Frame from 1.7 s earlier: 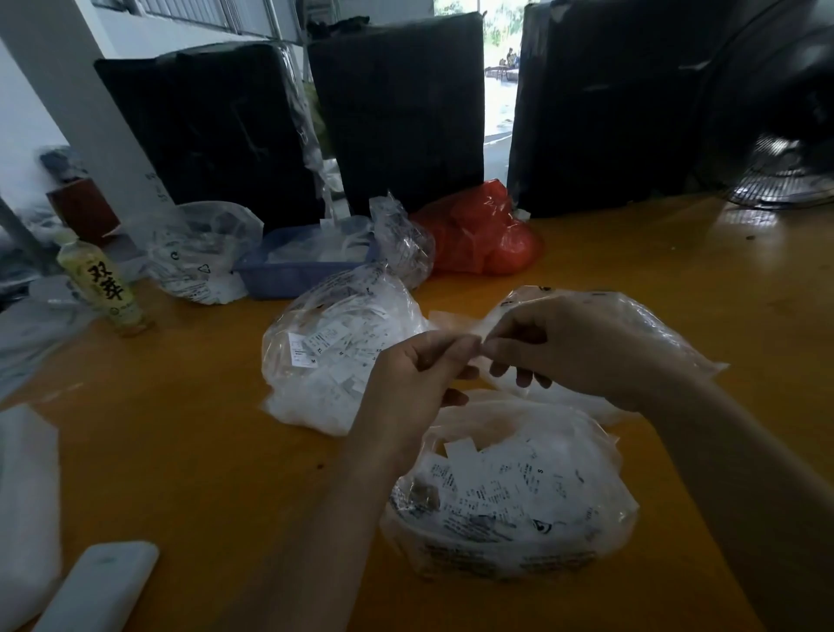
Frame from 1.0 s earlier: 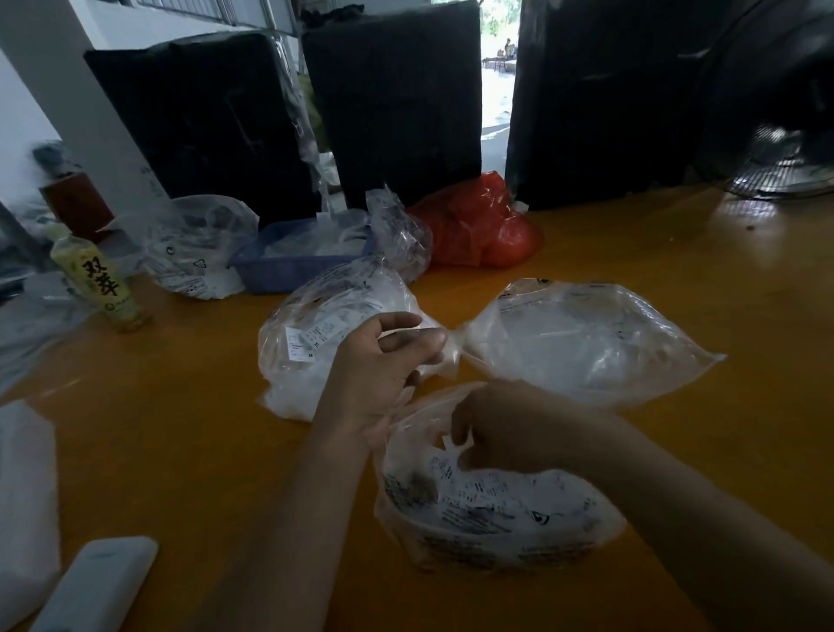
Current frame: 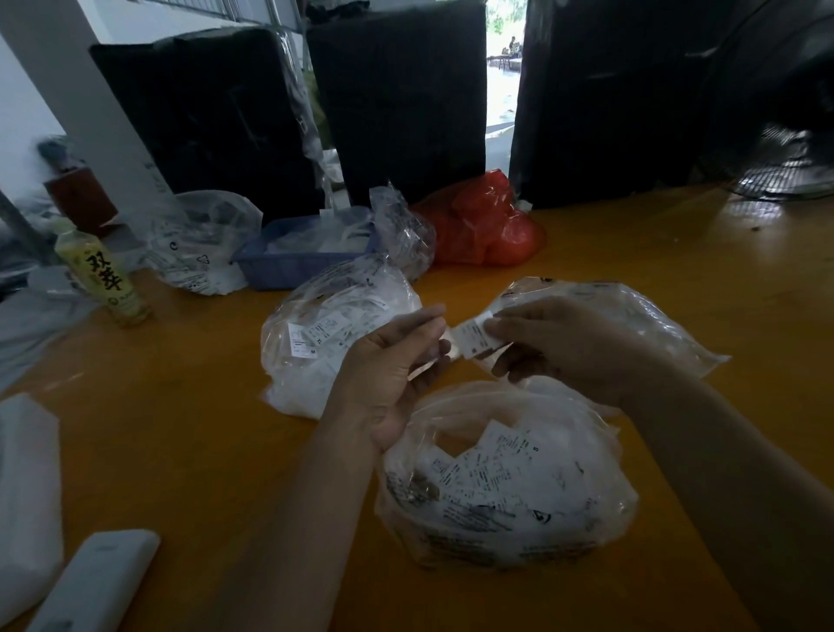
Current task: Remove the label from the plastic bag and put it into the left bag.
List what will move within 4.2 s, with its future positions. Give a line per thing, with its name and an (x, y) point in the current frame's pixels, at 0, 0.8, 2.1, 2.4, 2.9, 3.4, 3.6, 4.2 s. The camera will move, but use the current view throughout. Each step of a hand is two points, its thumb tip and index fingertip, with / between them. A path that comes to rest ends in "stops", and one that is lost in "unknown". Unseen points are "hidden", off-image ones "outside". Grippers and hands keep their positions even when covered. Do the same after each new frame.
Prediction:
white printed label: (477, 336) (480, 326) (485, 295) (483, 305) (481, 305) (481, 311) (486, 323) (489, 317)
small clear plastic sleeve: (443, 335) (446, 332) (462, 339) (466, 342) (471, 345) (469, 342) (469, 347) (471, 348)
left hand: (446, 328)/(448, 311) (434, 324)/(447, 324) (467, 333)/(467, 325) (465, 335)/(464, 325) (477, 345)/(481, 329) (478, 337)/(474, 324) (478, 331)/(469, 329) (466, 335)/(472, 337)
right hand: (487, 325)/(479, 341) (489, 306)/(486, 312) (493, 291)/(483, 285) (492, 296)/(483, 287) (495, 294)/(486, 284) (497, 297)/(486, 290) (498, 304)/(483, 299) (501, 308)/(493, 304)

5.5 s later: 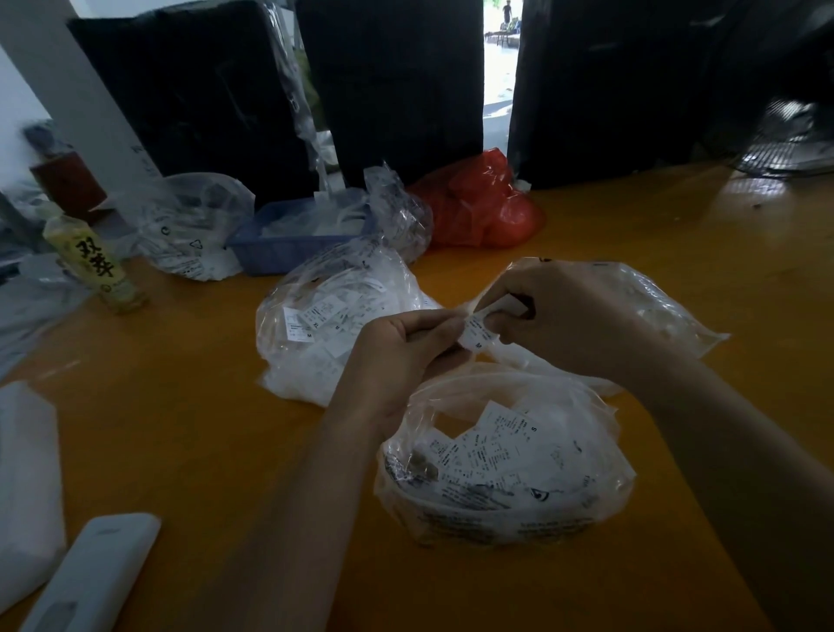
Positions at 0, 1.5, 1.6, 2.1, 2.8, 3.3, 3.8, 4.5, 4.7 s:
white printed label: (482, 324) (362, 305) (339, 307) hidden hidden hidden hidden hidden hidden
small clear plastic sleeve: (470, 332) (362, 305) (339, 307) hidden hidden hidden hidden hidden hidden
white printed label: (502, 424) (502, 424) (502, 424) (502, 424) (502, 424) (502, 424) (502, 424) (499, 389) (508, 326)
small clear plastic sleeve: hidden hidden hidden hidden hidden (478, 315) (473, 322) (456, 319) (460, 314)
left hand: (463, 322)/(468, 314) (346, 310)/(355, 295) (347, 326)/(349, 317) (360, 313)/(357, 296) (380, 289)/(384, 293) (486, 318)/(483, 311) (467, 327)/(459, 316) (452, 316)/(449, 309) (448, 310)/(449, 306)
right hand: (488, 316)/(480, 317) (518, 270)/(516, 265) (525, 268)/(521, 264) (558, 352)/(547, 337) (564, 314)/(565, 327) (485, 309)/(486, 309) (482, 303)/(495, 330) (490, 372)/(511, 378) (513, 318)/(515, 305)

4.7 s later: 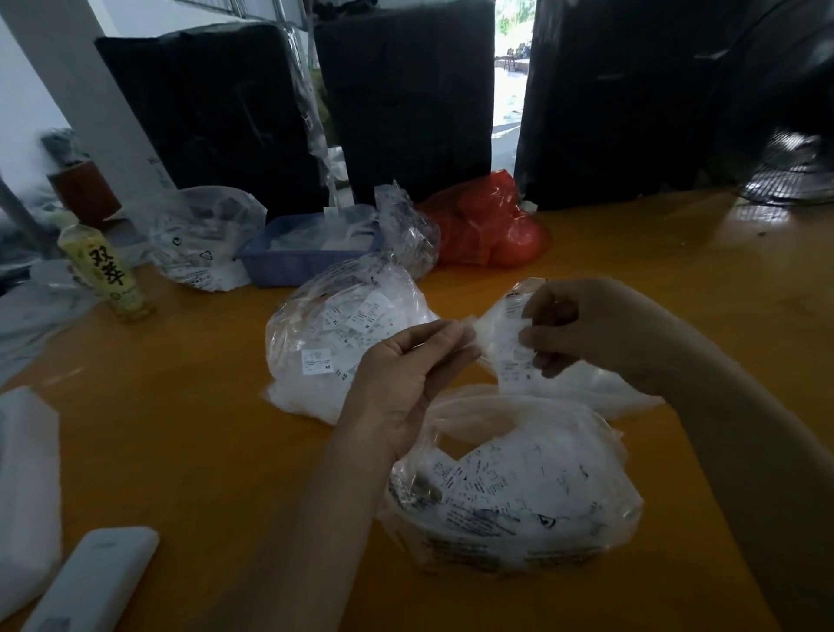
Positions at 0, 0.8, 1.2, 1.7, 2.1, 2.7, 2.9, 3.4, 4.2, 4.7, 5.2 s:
white printed label: (517, 349) (507, 285) (496, 301) (473, 321) (466, 327) hidden hidden hidden hidden hidden hidden
white printed label: hidden hidden hidden hidden hidden hidden hidden hidden hidden (487, 462) (479, 424)
small clear plastic sleeve: hidden hidden hidden hidden hidden hidden hidden hidden (497, 307) (455, 325) (451, 314)
left hand: (457, 331)/(458, 326) (457, 323)/(463, 321) (450, 320)/(455, 316) (454, 323)/(454, 319) (465, 332)/(454, 313) (359, 340)/(360, 331) (363, 332)/(363, 317) (362, 302)/(379, 306) (491, 309)/(496, 315) (453, 319)/(460, 317) (453, 327)/(450, 320)
right hand: (522, 340)/(523, 327) (528, 289)/(529, 284) (518, 305)/(520, 299) (501, 309)/(504, 298) (492, 316)/(495, 309) (587, 359)/(565, 358) (584, 357)/(564, 358) (581, 347)/(593, 361) (509, 313)/(500, 339) (490, 473)/(483, 442) (488, 414)/(495, 415)

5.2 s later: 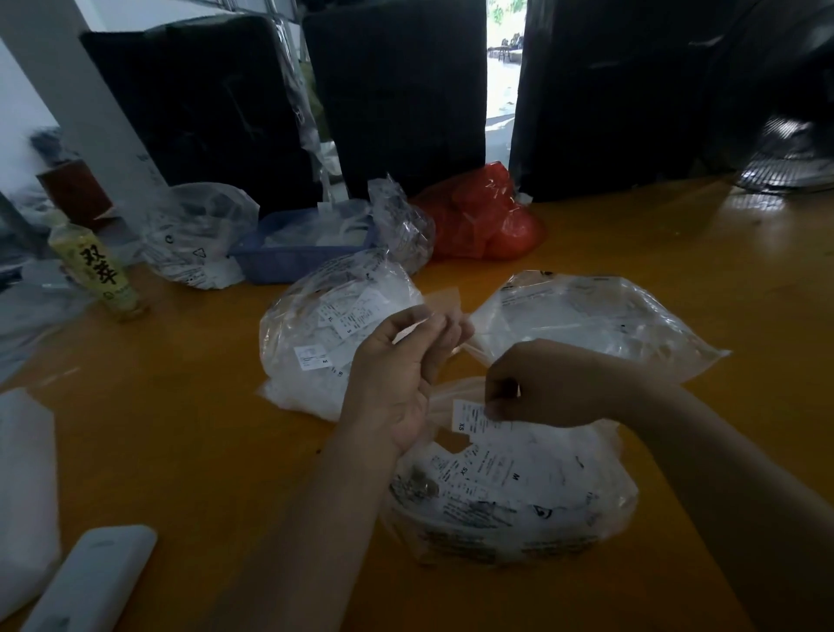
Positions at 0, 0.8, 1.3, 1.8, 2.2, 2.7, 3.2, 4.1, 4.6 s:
white printed label: (474, 417) (504, 280) (497, 272) (494, 279) (494, 281) (494, 292) (498, 314) (469, 335) (360, 336)
small clear plastic sleeve: (444, 308) (452, 321) (468, 317) (460, 321) (469, 319) (468, 321) (476, 333) (469, 335) (360, 336)
left hand: (447, 320)/(444, 313) (436, 307)/(445, 308) (456, 320)/(457, 308) (453, 322)/(449, 313) (470, 318)/(458, 307) (468, 319)/(457, 308) (471, 321)/(472, 315) (463, 318)/(450, 295) (345, 333)/(357, 317)
right hand: (484, 406)/(491, 408) (523, 273)/(521, 279) (517, 263)/(512, 259) (508, 272)/(503, 269) (507, 273)/(502, 273) (511, 280)/(503, 275) (512, 298)/(505, 295) (486, 311)/(484, 301) (590, 348)/(582, 359)

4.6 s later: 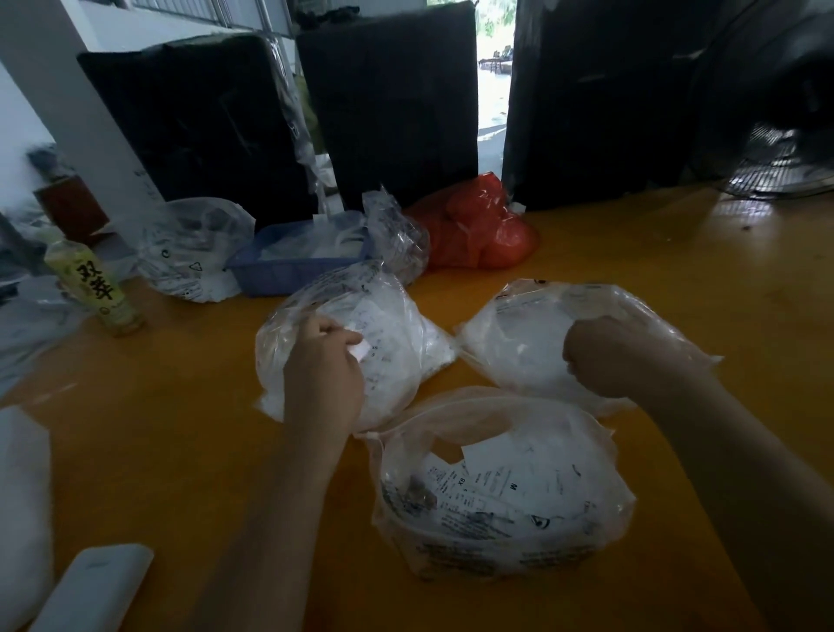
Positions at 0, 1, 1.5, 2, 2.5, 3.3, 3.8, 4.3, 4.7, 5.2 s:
white printed label: (490, 453) (490, 453) (490, 453) (490, 453) (484, 456) (510, 305) (497, 284) (495, 299) (492, 301) (490, 319)
small clear plastic sleeve: hidden (544, 317) (457, 317) (442, 330) (444, 330) (452, 327) (465, 330) (467, 330) (471, 333) (468, 339)
left hand: (341, 345)/(353, 328) (398, 309)/(403, 297) (451, 320)/(471, 319) (448, 332)/(446, 328) (446, 334)/(444, 326) (449, 334)/(448, 318) (463, 333)/(462, 316) (459, 326)/(465, 317) (461, 339)/(466, 324) (461, 333)/(461, 327)
right hand: (584, 356)/(577, 366) (547, 314)/(551, 330) (486, 325)/(491, 341) (580, 340)/(587, 357) (475, 464)/(476, 440) (511, 317)/(508, 318) (509, 282)/(499, 278) (515, 288)/(498, 283) (509, 288)/(495, 282) (508, 302)/(489, 298)

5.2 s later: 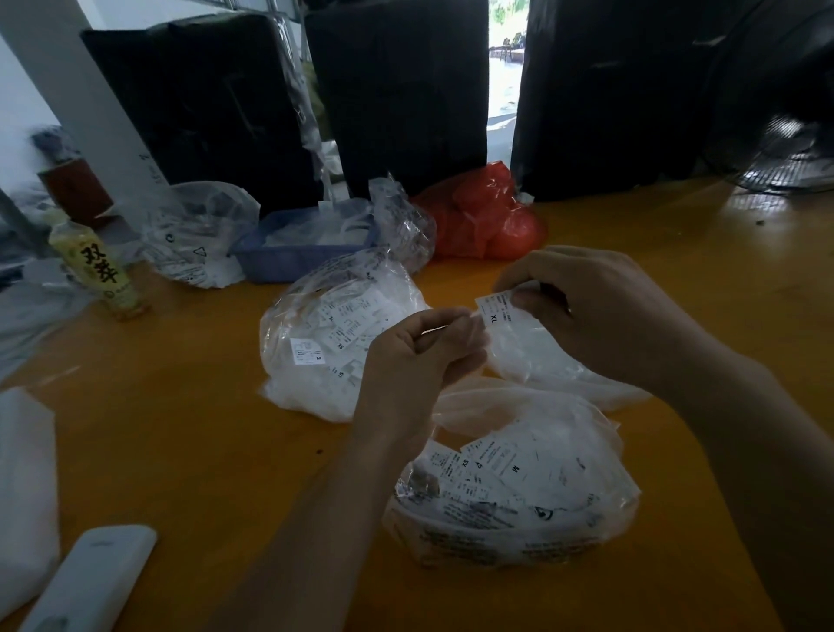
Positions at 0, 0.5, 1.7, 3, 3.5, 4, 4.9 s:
white printed label: (499, 308) (494, 313) (491, 331) (475, 346) (477, 340) (460, 324) hidden
small clear plastic sleeve: (476, 328) (479, 331) (487, 338) (476, 346) (478, 340) (463, 323) hidden
left hand: (468, 322)/(469, 316) (475, 330)/(473, 316) (476, 330)/(481, 316) (468, 326)/(469, 314) (468, 332)/(460, 315) (447, 324)/(434, 304) (349, 346)/(351, 313)
right hand: (517, 292)/(498, 287) (511, 296)/(493, 288) (492, 315)/(498, 294) (487, 325)/(487, 321) (478, 328)/(487, 323) (501, 308)/(503, 318) (584, 334)/(583, 347)

